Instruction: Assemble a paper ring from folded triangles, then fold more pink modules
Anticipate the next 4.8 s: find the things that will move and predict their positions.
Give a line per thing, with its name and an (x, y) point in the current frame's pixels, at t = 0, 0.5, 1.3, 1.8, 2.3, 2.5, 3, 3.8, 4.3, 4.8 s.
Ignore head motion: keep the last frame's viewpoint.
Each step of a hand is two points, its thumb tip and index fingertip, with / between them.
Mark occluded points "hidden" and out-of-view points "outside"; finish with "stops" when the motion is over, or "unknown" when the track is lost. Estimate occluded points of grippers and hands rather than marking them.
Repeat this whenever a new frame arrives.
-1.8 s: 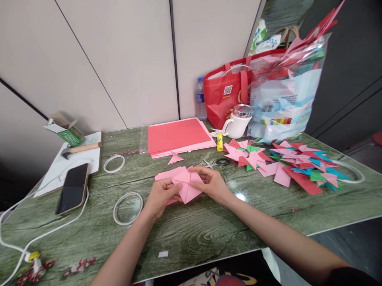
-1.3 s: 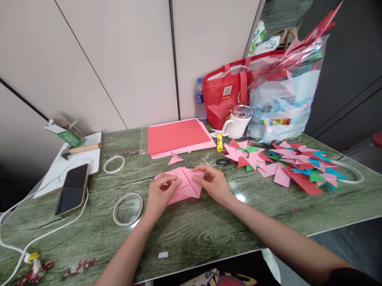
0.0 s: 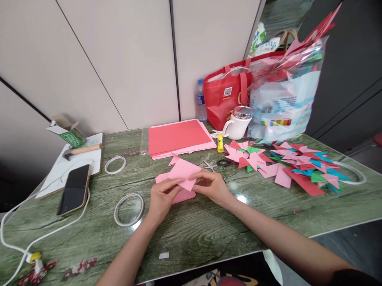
left hand: (183, 186)/(185, 180) (185, 187)/(185, 184) (186, 185)/(185, 184) (184, 185)/(179, 173) (186, 185)/(172, 169) (187, 186)/(184, 180) (189, 188)/(186, 184) (188, 188)/(185, 186) (188, 187)/(187, 185) (183, 183)/(181, 179)
right hand: (190, 188)/(189, 181) (190, 187)/(190, 183) (189, 185)/(192, 184) (188, 185)/(198, 172) (188, 187)/(192, 174) (187, 187)/(190, 176) (186, 189)/(190, 183) (186, 191)/(186, 181) (186, 191)/(188, 182) (185, 192)/(187, 185)

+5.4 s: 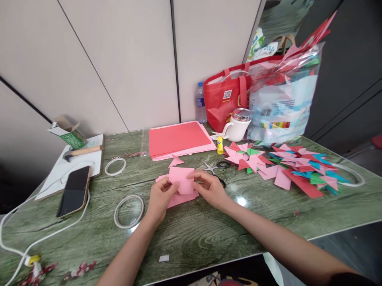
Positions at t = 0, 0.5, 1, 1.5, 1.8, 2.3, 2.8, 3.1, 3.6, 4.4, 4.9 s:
pink paper folded into a triangle module: (182, 180) (182, 181) (181, 180) (183, 182) (185, 183) (190, 194) (187, 189) (187, 186) stops
left hand: (181, 183)/(181, 184) (184, 186)/(181, 192) (187, 188)/(183, 183) (188, 187)/(190, 187) (186, 186)/(183, 183) (190, 190)/(191, 194) (187, 187)/(186, 188) (191, 189)/(190, 191) (190, 190)/(189, 185) (186, 188)/(185, 186) (184, 187)/(184, 185)
right hand: (192, 184)/(187, 178) (190, 188)/(186, 174) (188, 189)/(184, 176) (188, 189)/(182, 180) (187, 188)/(185, 183) (188, 187)/(190, 185) (191, 182)/(193, 175) (192, 180)/(196, 178) (190, 186)/(187, 180) (189, 189)/(183, 180) (191, 187)/(185, 185)

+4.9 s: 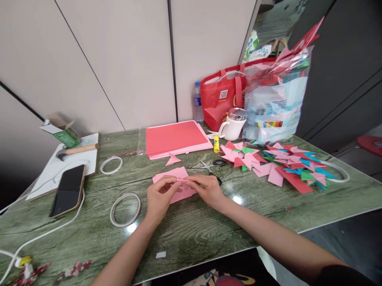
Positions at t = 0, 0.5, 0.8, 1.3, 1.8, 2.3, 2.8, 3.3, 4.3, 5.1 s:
pink paper folded into a triangle module: (181, 183) (181, 182) (182, 181) (182, 181) (184, 182) (182, 179) (183, 182) (182, 188) (181, 188) (189, 156)
pink square paper sheet: (174, 175) (174, 175) (174, 175) (174, 175) (174, 175) (174, 175) (174, 175) (174, 175) (174, 175) (179, 184)
left hand: (181, 184)/(180, 183) (180, 182)/(177, 179) (180, 183)/(180, 180) (181, 185)/(179, 177) (183, 185)/(181, 182) (178, 180)/(177, 179) (181, 183)/(180, 183) (183, 184)/(178, 188) (179, 182)/(176, 189) (187, 202)/(179, 174)
right hand: (187, 184)/(182, 182) (187, 184)/(182, 181) (187, 184)/(183, 181) (187, 184)/(183, 182) (186, 184)/(186, 180) (184, 188)/(184, 185) (183, 188)/(182, 187) (183, 190)/(187, 194) (184, 185)/(186, 192) (194, 171)/(191, 167)

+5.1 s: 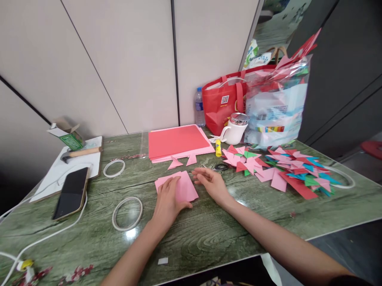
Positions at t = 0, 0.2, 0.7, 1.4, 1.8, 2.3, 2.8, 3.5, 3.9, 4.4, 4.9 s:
pink square paper sheet: (182, 188) (182, 187) (181, 184) (179, 182) (181, 173) (178, 172) (182, 178) (185, 184) (185, 187) (187, 190) (187, 189)
left hand: (190, 206)/(181, 178) (190, 202)/(181, 180) (186, 193)/(180, 177) (184, 189)/(181, 180) (175, 182)/(162, 169) (180, 184)/(162, 166) (178, 182)/(167, 167) (178, 183)/(173, 174) (180, 184)/(174, 179) (182, 185)/(178, 178) (181, 185)/(178, 179)
right hand: (197, 175)/(194, 171) (194, 183)/(188, 180) (196, 182)/(189, 177) (189, 185)/(189, 185) (197, 173)/(197, 176) (197, 179)/(196, 179) (195, 179)/(195, 179) (193, 180)/(193, 175) (193, 180)/(192, 178) (190, 184)/(188, 181) (190, 184)/(189, 181)

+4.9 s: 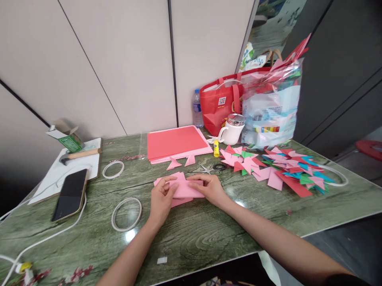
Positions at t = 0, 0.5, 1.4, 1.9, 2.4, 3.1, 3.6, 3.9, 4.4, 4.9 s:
left hand: (180, 184)/(177, 179) (180, 185)/(177, 179) (180, 185)/(178, 181) (182, 187)/(180, 183) (185, 190)/(182, 183) (187, 189)/(185, 185) (189, 191)/(187, 191) (191, 193)/(186, 184) (191, 195)/(183, 179) (188, 197)/(187, 182)

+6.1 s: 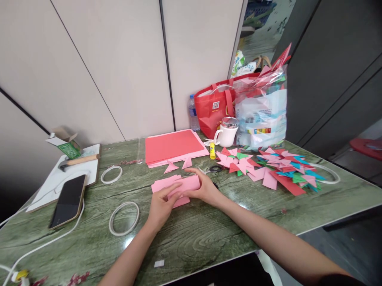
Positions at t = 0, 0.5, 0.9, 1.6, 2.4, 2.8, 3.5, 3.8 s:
right hand: (183, 195)/(185, 171) (183, 195)/(184, 176) (184, 195)/(184, 177) (186, 188)/(190, 184) (186, 187)/(189, 181) (184, 194)/(185, 173) (189, 194)/(184, 172) (190, 192)/(185, 172)

